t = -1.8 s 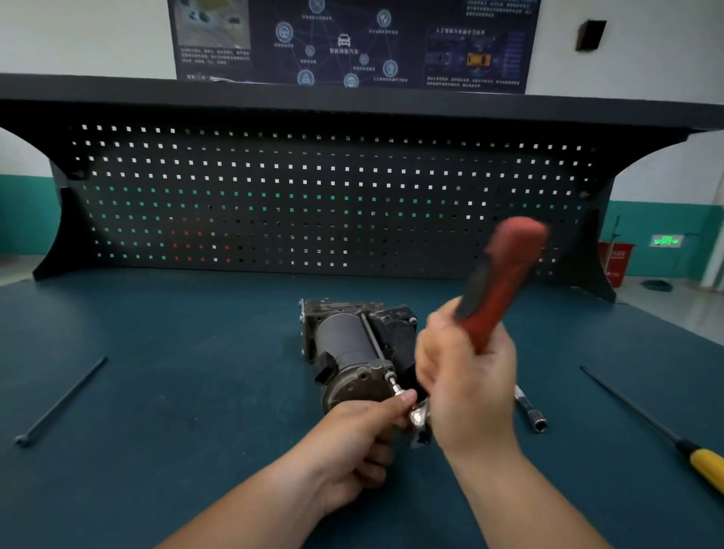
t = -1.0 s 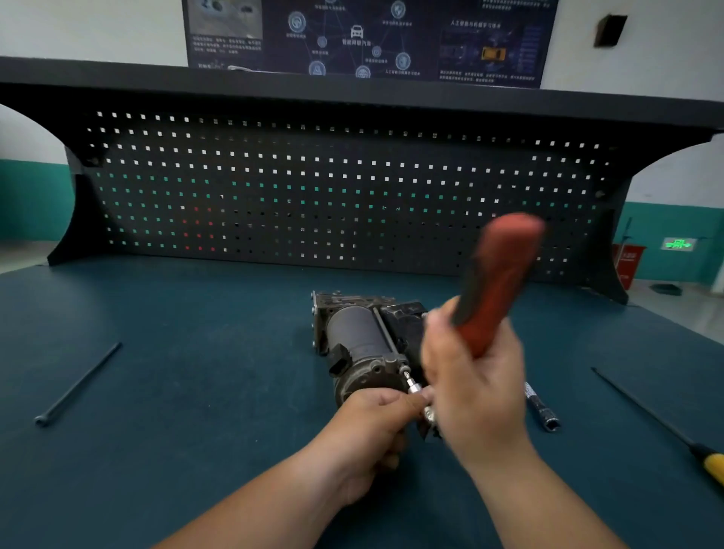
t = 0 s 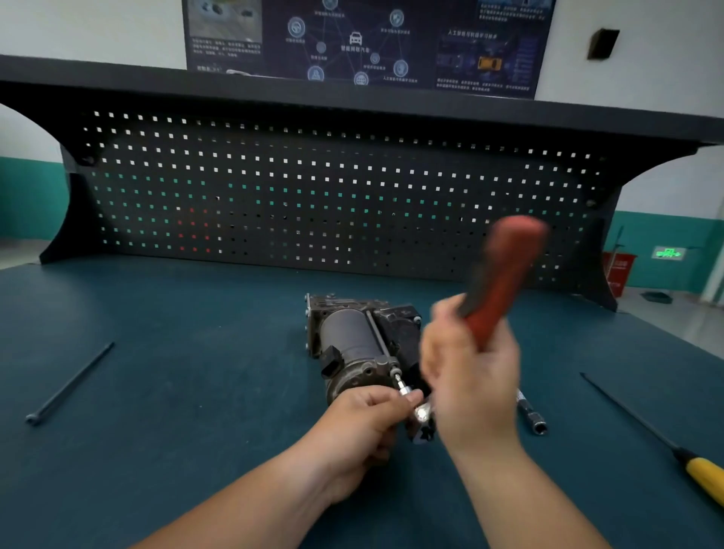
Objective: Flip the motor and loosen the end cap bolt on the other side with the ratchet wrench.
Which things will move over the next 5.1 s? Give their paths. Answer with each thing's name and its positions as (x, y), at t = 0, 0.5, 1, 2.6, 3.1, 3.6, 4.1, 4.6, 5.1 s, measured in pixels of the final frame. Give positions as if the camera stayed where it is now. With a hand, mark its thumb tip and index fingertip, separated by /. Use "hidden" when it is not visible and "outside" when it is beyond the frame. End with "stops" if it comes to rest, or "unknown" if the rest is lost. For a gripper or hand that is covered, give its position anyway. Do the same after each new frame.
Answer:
ratchet wrench with red and black handle: (478, 325) (378, 363) (512, 333) hidden (508, 354) (427, 346) (507, 339) (508, 333) (445, 351)
left hand: (429, 404)/(412, 426) (418, 416)/(413, 405) (426, 385)/(400, 428) (414, 397)/(407, 413) (422, 384)/(392, 426) (418, 406)/(412, 427) (423, 386)/(399, 424) (427, 399)/(401, 435) (417, 407)/(410, 425)
right hand: (435, 297)/(441, 314) (341, 366)/(349, 354) (507, 287)/(503, 312) unknown

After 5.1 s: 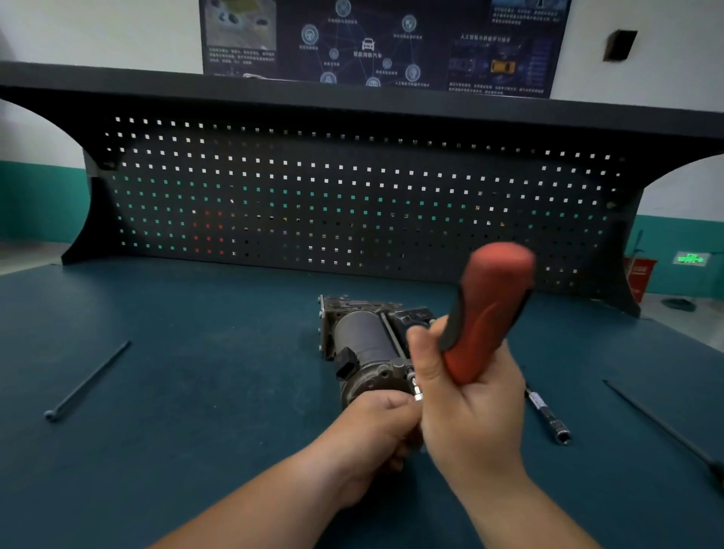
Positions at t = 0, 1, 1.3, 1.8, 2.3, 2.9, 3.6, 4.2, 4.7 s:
ratchet wrench with red and black handle: (472, 351) (534, 339) (533, 338) (532, 333) (394, 386) (531, 327) (529, 322) (532, 357) (535, 333)
left hand: (435, 412)/(428, 430) (439, 394)/(418, 434) (442, 386)/(417, 434) (443, 393)/(425, 437) (441, 427)/(423, 396) (445, 391)/(418, 433) (445, 393)/(428, 434) (443, 381)/(421, 427) (445, 395)/(429, 438)
right hand: (413, 331)/(421, 320) (521, 276)/(507, 321) (526, 285)/(525, 321) (504, 286)/(517, 318) (349, 387)/(359, 380) (494, 284)/(504, 314) (503, 285)/(512, 309) (517, 309)/(528, 331) (502, 282)/(504, 319)

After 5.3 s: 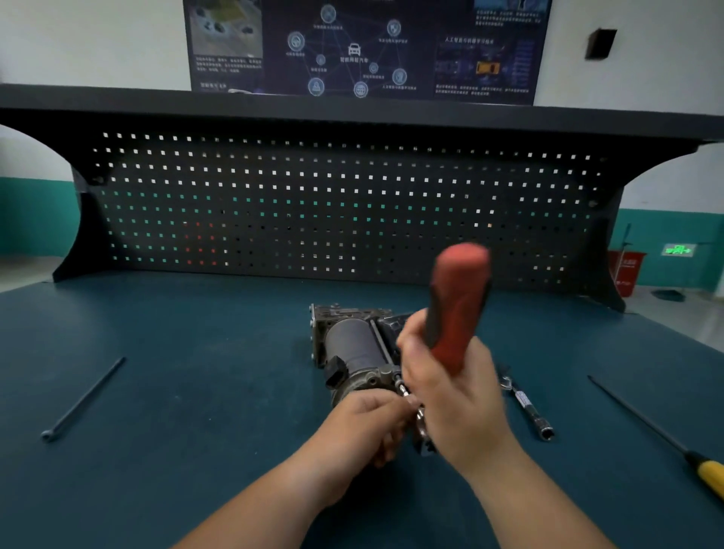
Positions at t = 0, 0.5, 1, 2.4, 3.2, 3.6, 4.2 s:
ratchet wrench with red and black handle: (446, 349) (441, 325) (401, 316) (525, 372) (404, 325) (397, 316) (418, 330)
left hand: (417, 402)/(406, 433) (462, 367)/(464, 318) (426, 324)/(431, 337) (559, 354)/(572, 281) (410, 295)/(425, 274) (417, 259)/(421, 235) (418, 305)/(429, 269)
right hand: (404, 344)/(401, 353) (413, 324)/(411, 287) (440, 335)/(431, 392) outside (385, 404)/(410, 417) (385, 401)/(411, 416) (405, 415)/(426, 425)

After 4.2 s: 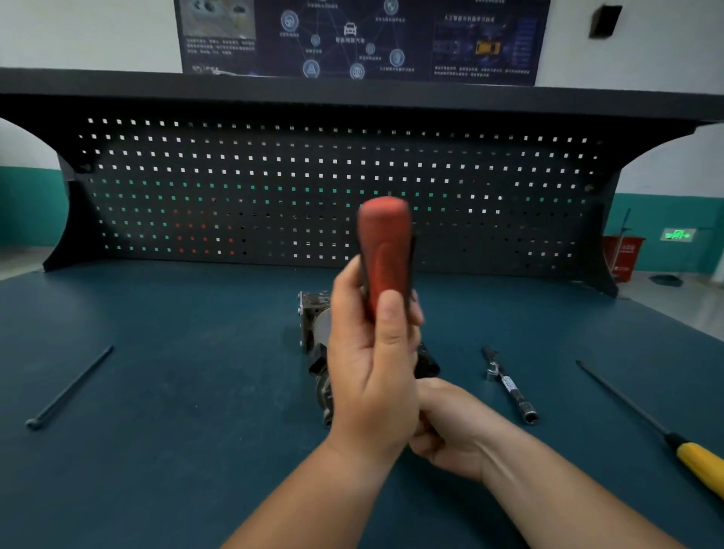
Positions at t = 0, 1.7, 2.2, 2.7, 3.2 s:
ratchet wrench with red and black handle: (388, 317) hidden (461, 325) (386, 305) (337, 310)

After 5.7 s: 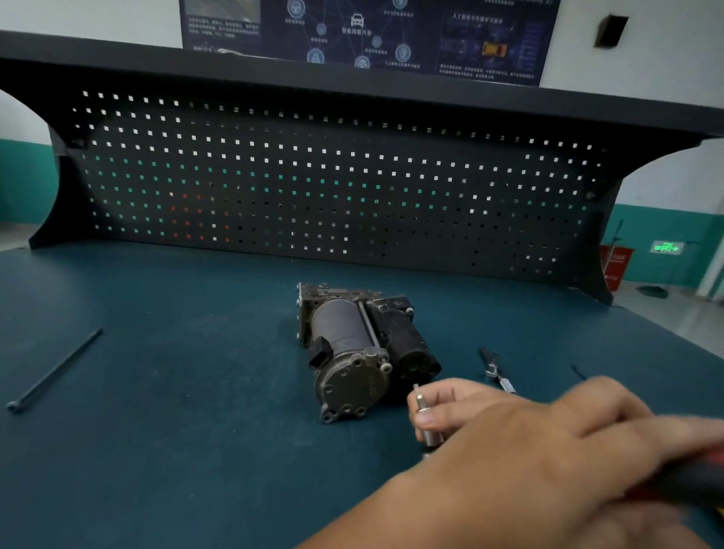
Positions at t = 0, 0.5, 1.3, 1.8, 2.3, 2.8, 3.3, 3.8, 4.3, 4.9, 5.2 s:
ratchet wrench with red and black handle: hidden hidden (601, 457) (599, 466) (585, 429) (595, 430) (595, 430) (576, 418) (599, 400) (570, 405) (553, 378)

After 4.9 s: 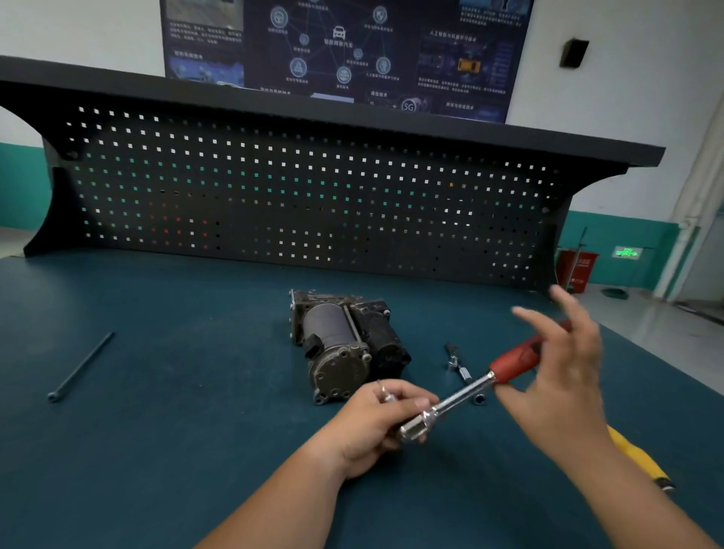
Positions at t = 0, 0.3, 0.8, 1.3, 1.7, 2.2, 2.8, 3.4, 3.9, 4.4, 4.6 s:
ratchet wrench with red and black handle: (493, 376) (480, 356) (438, 329) (440, 303) (431, 315) (439, 318) (443, 322) (444, 325) (434, 327) stops
left hand: (428, 408)/(436, 410) (419, 381)/(426, 389) (391, 362)/(403, 373) (399, 376)/(403, 382) (358, 353)/(391, 362) (350, 348)/(386, 366) (327, 344)/(343, 356) (361, 347)/(385, 354) (365, 347)/(392, 357) (362, 350)/(392, 362) (355, 354)/(386, 363)
right hand: (496, 383)/(507, 313) (495, 357)/(517, 325) (442, 322)/(411, 324) (473, 277)/(438, 299) (465, 292)/(430, 318) (472, 298)/(438, 321) (469, 293)/(437, 321) (473, 300)/(438, 326) (464, 306)/(428, 332) stops

